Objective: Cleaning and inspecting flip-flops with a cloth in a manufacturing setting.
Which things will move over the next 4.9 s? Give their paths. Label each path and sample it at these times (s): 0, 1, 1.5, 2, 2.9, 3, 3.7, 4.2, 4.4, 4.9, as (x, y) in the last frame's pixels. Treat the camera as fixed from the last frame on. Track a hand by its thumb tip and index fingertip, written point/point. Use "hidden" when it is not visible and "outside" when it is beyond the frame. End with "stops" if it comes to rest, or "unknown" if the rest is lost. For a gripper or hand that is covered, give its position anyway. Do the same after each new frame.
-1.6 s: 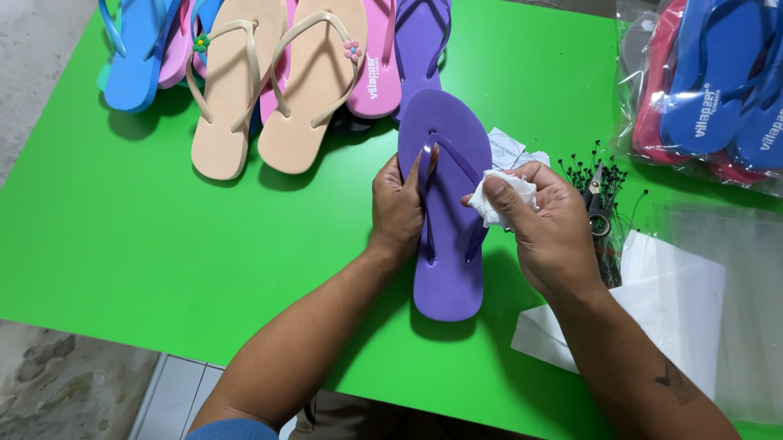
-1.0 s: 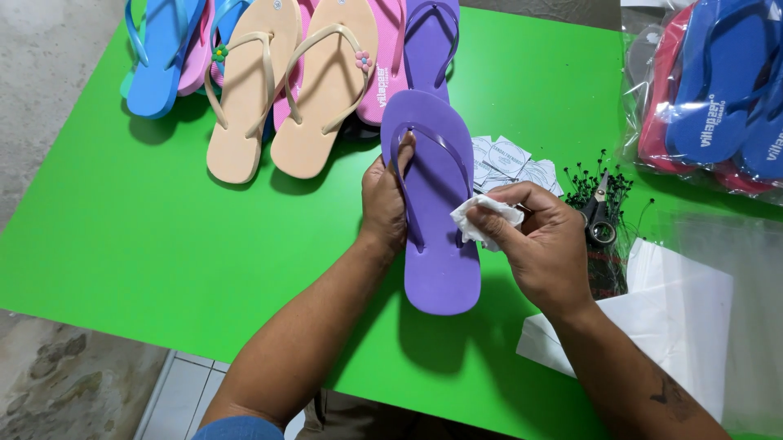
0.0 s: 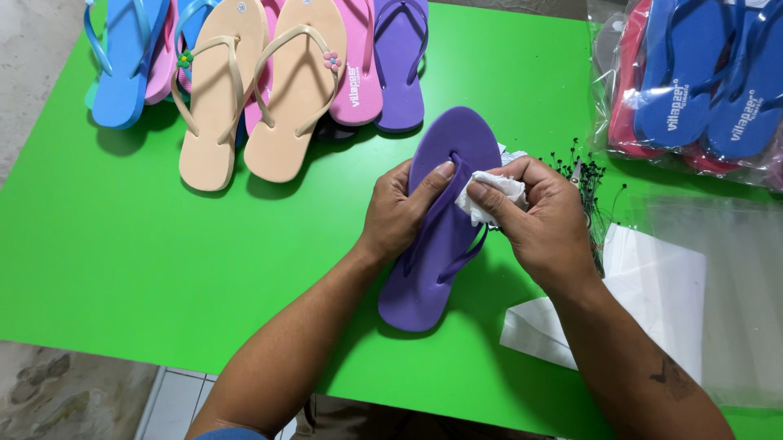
purple flip-flop: (442, 220) (413, 192) (434, 211) (456, 237) (454, 233) (452, 231) (432, 218) (423, 213) (425, 207) (420, 201)
crumpled white cloth: (489, 197) (470, 206) (476, 204) (484, 204) (501, 185) (499, 188) (474, 216) (473, 210) (477, 196) (516, 171)
left hand: (455, 155)/(443, 181) (384, 131)/(387, 167) (418, 147)/(415, 181) (453, 174)/(446, 201) (456, 182)/(463, 170) (451, 177)/(459, 170) (428, 153)/(418, 179) (409, 143)/(435, 160) (393, 136)/(426, 141) (383, 139)/(433, 136)
right hand: (467, 186)/(480, 183) (450, 205)/(463, 203) (472, 193)/(484, 196) (482, 181)/(491, 193) (495, 188)/(475, 171) (495, 192)/(472, 175) (472, 220)/(457, 212) (464, 224)/(461, 211) (471, 196)/(469, 195) (508, 167)/(511, 151)

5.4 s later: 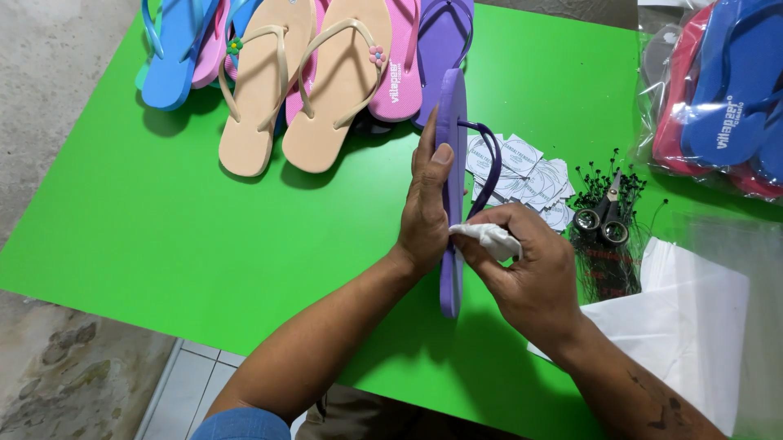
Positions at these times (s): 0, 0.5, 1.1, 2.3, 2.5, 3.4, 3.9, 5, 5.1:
purple flip-flop: (454, 196) (466, 204) (494, 224) (456, 201) (453, 201) (473, 206) (486, 221) (474, 215) (482, 223)
crumpled white cloth: (488, 238) (514, 224) (578, 177) (495, 225) (485, 234) (551, 197) (540, 194) (585, 190) (605, 174)
left hand: (441, 153)/(439, 109) (462, 162)/(456, 112) (493, 178)/(510, 141) (439, 149)/(439, 117) (428, 152)/(423, 124) (468, 169)/(452, 108) (468, 178)/(472, 131) (456, 147)/(506, 159) (476, 161)/(507, 168)
right hand: (457, 239)/(471, 230) (483, 216)/(502, 210) (558, 164)/(564, 167) (464, 224)/(476, 215) (460, 229)/(464, 220) (528, 199)/(523, 192) (523, 193)/(520, 188) (564, 190)/(561, 174) (585, 166)/(587, 157)

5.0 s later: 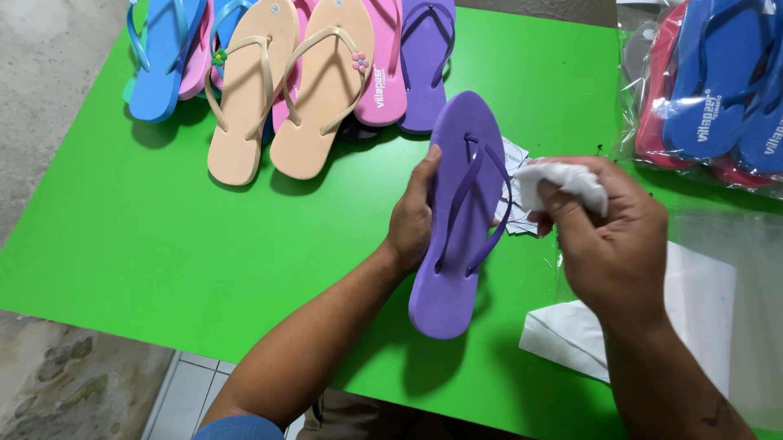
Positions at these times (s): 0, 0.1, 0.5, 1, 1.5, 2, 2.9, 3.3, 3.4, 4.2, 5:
purple flip-flop: (458, 215) (466, 222) (476, 239) (469, 245) (462, 233) (450, 213) (457, 215) (446, 209) (444, 209) (486, 246) (484, 264)
crumpled white cloth: (562, 186) (580, 170) (553, 175) (558, 176) (512, 220) (497, 225) (490, 217) (470, 234) (465, 240) (610, 148) (551, 178)
left hand: (437, 148)/(488, 159) (457, 162)/(489, 167) (480, 178)/(512, 196) (472, 176)/(491, 173) (470, 167)/(483, 162) (426, 158)/(434, 147) (443, 156)/(464, 145) (421, 149)/(440, 141) (415, 148)/(435, 143) (511, 217)/(512, 190) (530, 256)/(526, 222)
right hand: (541, 187)/(538, 172) (560, 163)/(562, 154) (536, 178)/(525, 166) (546, 173)/(534, 157) (504, 221)/(486, 202) (475, 235)/(471, 225) (474, 224)/(461, 221) (465, 240)/(453, 231) (472, 247)/(449, 230) (593, 145)/(605, 132) (523, 174)/(547, 166)

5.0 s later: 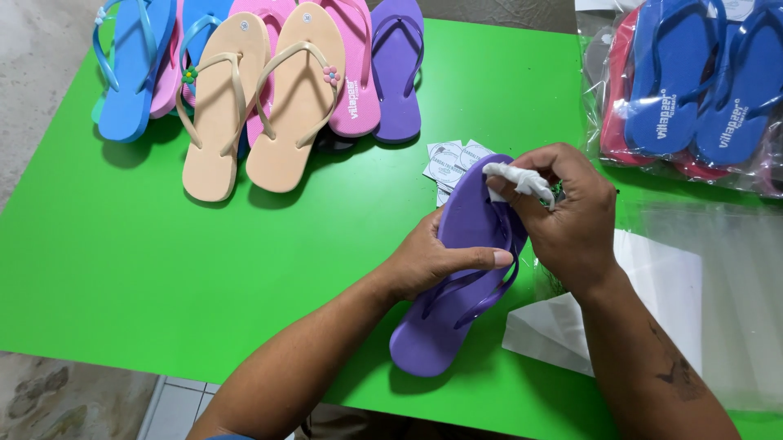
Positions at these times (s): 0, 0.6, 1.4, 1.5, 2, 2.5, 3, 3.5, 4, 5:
purple flip-flop: (461, 269) (466, 272) (462, 253) (461, 254) (443, 221) (437, 227) (440, 240) (439, 234) (453, 253) (436, 231)
crumpled white cloth: (519, 182) (500, 197) (521, 183) (523, 181) (531, 179) (513, 193) (515, 184) (514, 187) (507, 189) (509, 191)
left hand: (504, 259)/(500, 226) (509, 263)/(504, 220) (501, 242)/(490, 200) (502, 243)/(490, 204) (438, 159)/(434, 162) (431, 171)/(426, 159) (435, 171)/(438, 163) (422, 164)/(427, 157) (449, 184)/(455, 175) (411, 162)/(417, 156)
right hand: (492, 180)/(515, 172) (473, 194)/(495, 184) (497, 175)/(522, 182) (496, 172)/(522, 182) (507, 164)/(520, 170) (494, 182)/(504, 183) (486, 182)/(494, 178) (488, 185)/(508, 181) (480, 184)/(503, 187) (487, 187)/(508, 194)

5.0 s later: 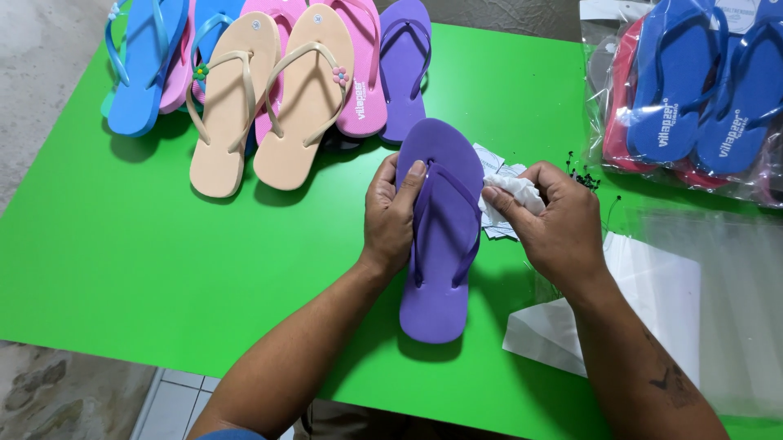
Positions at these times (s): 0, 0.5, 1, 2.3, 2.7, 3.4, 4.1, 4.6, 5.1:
purple flip-flop: (440, 231) (445, 241) (448, 230) (464, 233) (460, 252) (465, 262) (480, 254) (475, 245) (473, 245)
crumpled white cloth: (514, 193) (506, 192) (511, 188) (523, 219) (516, 231) (498, 244) (556, 221) (549, 222) (524, 231)
left hand: (417, 162)/(424, 156) (429, 165)/(440, 164) (423, 150)/(452, 154) (434, 176)/(475, 189) (472, 208)/(428, 168) (480, 218)/(439, 168) (454, 191)/(503, 202) (449, 182)/(500, 185) (446, 187)/(496, 189)
right hand: (492, 188)/(512, 196) (478, 187)/(496, 188) (484, 179)/(500, 183) (505, 209)/(513, 211) (494, 220)/(505, 224) (488, 237)/(488, 233) (532, 204)/(547, 213) (525, 206)/(544, 216) (497, 217)/(515, 224)

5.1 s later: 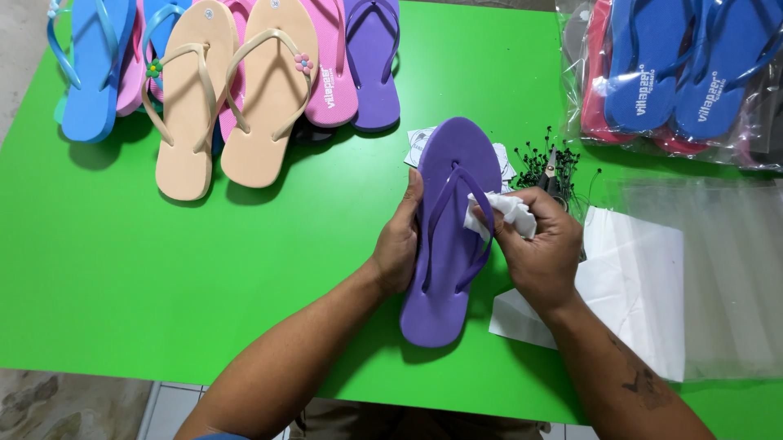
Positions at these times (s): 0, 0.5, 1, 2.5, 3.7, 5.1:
purple flip-flop: (450, 232) (438, 219) (430, 212) (450, 214) (438, 195) (408, 172)
crumpled white cloth: (502, 214) (515, 204) (529, 189) (501, 195) (448, 235) (454, 243)
left hand: (418, 174)/(471, 173) (400, 161)/(455, 158) (383, 153)/(444, 141) (427, 172)/(478, 185) (411, 163)/(444, 193) (374, 145)/(413, 150)
right hand: (473, 202)/(492, 208) (490, 194)/(507, 206) (516, 183)/(528, 178) (497, 195)/(501, 186) (463, 233)/(441, 224) (454, 237)/(445, 230)

